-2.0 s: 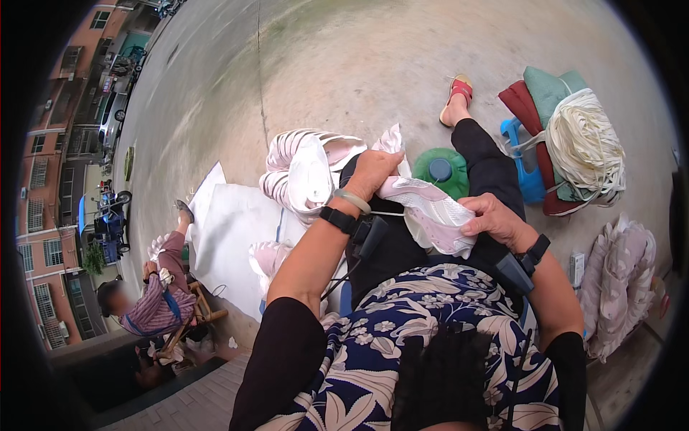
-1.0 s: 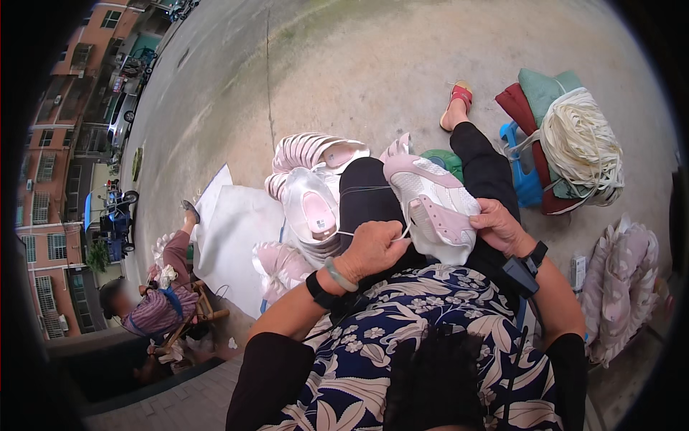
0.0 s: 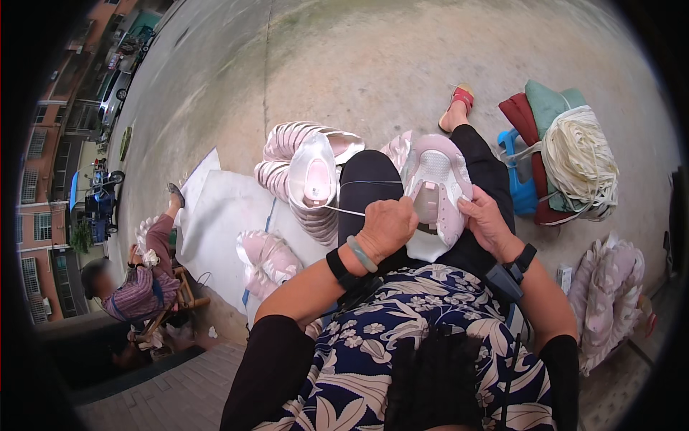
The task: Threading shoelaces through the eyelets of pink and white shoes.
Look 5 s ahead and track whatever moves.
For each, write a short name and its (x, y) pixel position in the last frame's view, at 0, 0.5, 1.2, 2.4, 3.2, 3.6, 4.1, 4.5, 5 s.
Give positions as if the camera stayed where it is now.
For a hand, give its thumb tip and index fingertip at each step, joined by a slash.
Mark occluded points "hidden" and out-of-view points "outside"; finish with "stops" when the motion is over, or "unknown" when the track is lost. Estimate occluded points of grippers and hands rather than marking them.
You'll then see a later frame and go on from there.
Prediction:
pink and white shoe upper: (435, 196) (435, 172) (435, 165) (434, 167) (424, 166) (434, 166) (437, 164) (431, 167) (429, 168)
white bundling cord: (347, 211) (351, 187) (365, 178) (363, 188) (366, 176) stops
left hand: (413, 210)/(404, 214) (414, 196)/(401, 190) (427, 176)/(417, 175) (422, 215)/(416, 210) (414, 192)/(407, 194) (420, 188)/(411, 191) (424, 188)/(415, 187) (413, 180)/(410, 172) (412, 181)/(408, 174)
right hand: (461, 198)/(453, 189) (460, 164)/(452, 157) (453, 157)/(460, 162) (451, 176)/(457, 179) (439, 181)/(445, 175) (450, 180)/(455, 175) (457, 181)/(460, 176) (548, 178)/(547, 174) (589, 157)/(592, 154)

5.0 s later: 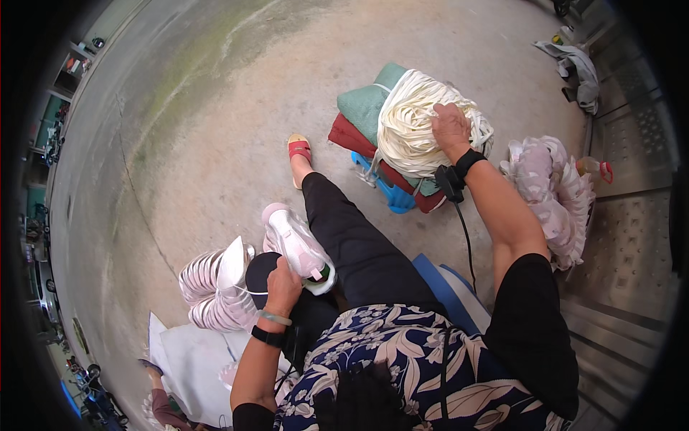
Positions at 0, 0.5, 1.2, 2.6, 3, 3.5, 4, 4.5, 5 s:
pink and white shoe upper: (298, 247) (298, 247) (269, 251) (269, 251) (269, 251) (281, 250) (285, 248) stops
white shoelace: hidden hidden (334, 224) (330, 248) (324, 247) (295, 231) stops
left hand: (292, 269)/(285, 266) (292, 270)/(286, 265) (305, 281)/(302, 240) (307, 282)/(307, 281) (313, 270)/(311, 267) (294, 241)/(287, 239) (293, 235)/(286, 236) stops
right hand: (432, 119)/(433, 113) (391, 131)/(390, 128) (306, 275)/(306, 271) (349, 216)/(354, 215) (313, 267)/(307, 259) (306, 225)/(307, 224) (303, 226)/(304, 224) (302, 225)/(305, 222) (296, 227)/(300, 225)

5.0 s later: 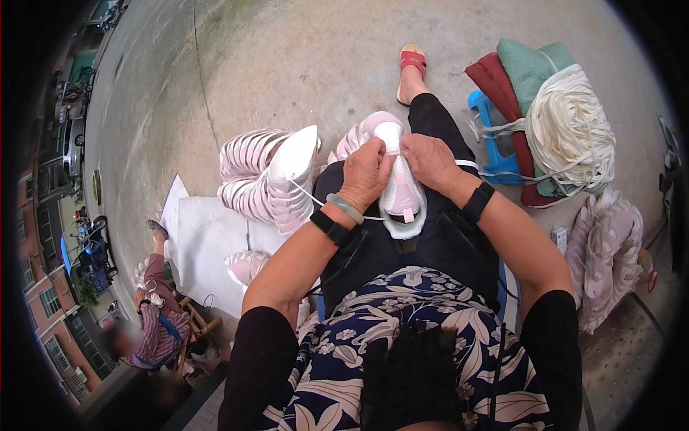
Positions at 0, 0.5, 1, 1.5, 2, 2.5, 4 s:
white shoelace: (394, 153) (396, 153) (397, 167) (397, 159) (400, 153) (401, 154) (391, 158)
left hand: (392, 156)/(381, 154) (387, 162)/(380, 154) (387, 175)/(383, 165) (388, 168)/(384, 159) (393, 163)/(388, 154) (396, 158)/(388, 156) (248, 159)/(251, 161)
right hand: (404, 151)/(408, 150) (408, 151)/(411, 145) (408, 162)/(411, 162) (408, 159)/(411, 157) (413, 153)/(416, 153) (408, 156)/(414, 157) (483, 156)/(482, 153)

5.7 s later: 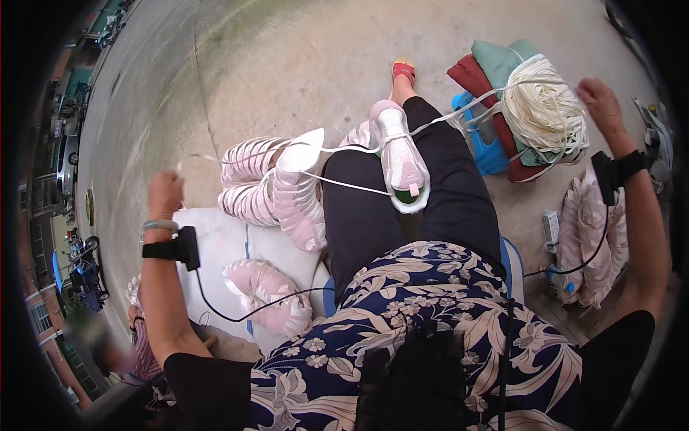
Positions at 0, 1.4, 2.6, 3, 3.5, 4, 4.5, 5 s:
left hand: (175, 180)/(174, 189) (377, 147)/(377, 156) (378, 147)/(376, 153) (379, 142)/(376, 148) (379, 140)/(375, 147) (384, 136)/(379, 137) (382, 141)/(374, 135) (394, 144)/(385, 124)
right hand: (578, 86)/(583, 89) (407, 136)/(408, 139) (413, 145)/(419, 140) (416, 143)/(420, 142) (414, 146)/(422, 136) (416, 147)/(418, 135) (421, 138)/(427, 146) (412, 137)/(416, 145)

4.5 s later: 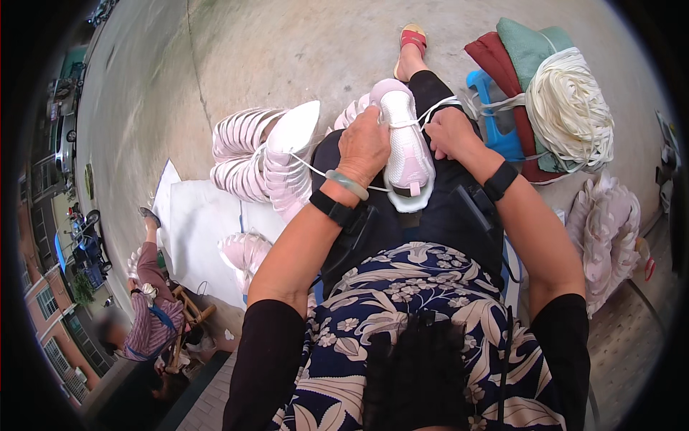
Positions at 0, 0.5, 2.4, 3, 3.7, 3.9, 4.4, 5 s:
pink and white shoe upper: (404, 145) (409, 145) (412, 151) (412, 159) (401, 146) (405, 145) stops
white shoelace: (407, 124) (410, 122) (419, 120) (432, 108) (380, 178) (384, 175) (409, 122) (406, 123)
left hand: (385, 124)/(376, 117) (399, 131)/(390, 107) (407, 130)/(396, 95) (416, 132)/(416, 130) (287, 322)/(283, 318) (345, 228)/(340, 226) (397, 141)/(387, 130) (390, 142)/(388, 132)
right hand: (430, 124)/(436, 134) (420, 121)/(423, 129) (419, 137)/(423, 130) (423, 131)/(417, 129) (423, 132)/(416, 109) (425, 134)/(425, 106) (423, 134)/(426, 107) (423, 136)/(421, 112)

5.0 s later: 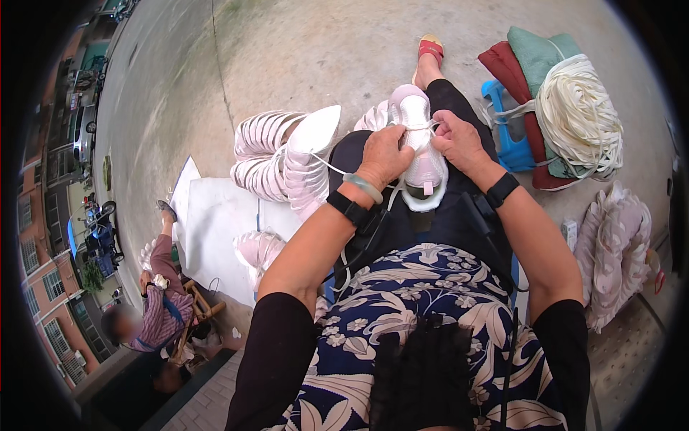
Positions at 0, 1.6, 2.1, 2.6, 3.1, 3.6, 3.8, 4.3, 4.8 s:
white shoelace: (420, 127) (417, 127) (418, 128) (419, 128) (415, 128) (419, 131) (408, 136) (416, 133) (416, 133)
left hand: (404, 144)/(402, 136) (402, 126)/(394, 112) (400, 125)/(400, 117) (408, 143)/(403, 126) (402, 143)/(398, 118) (402, 142)/(402, 118) (399, 140)/(403, 119) (404, 140)/(407, 121) (404, 138)/(396, 119)

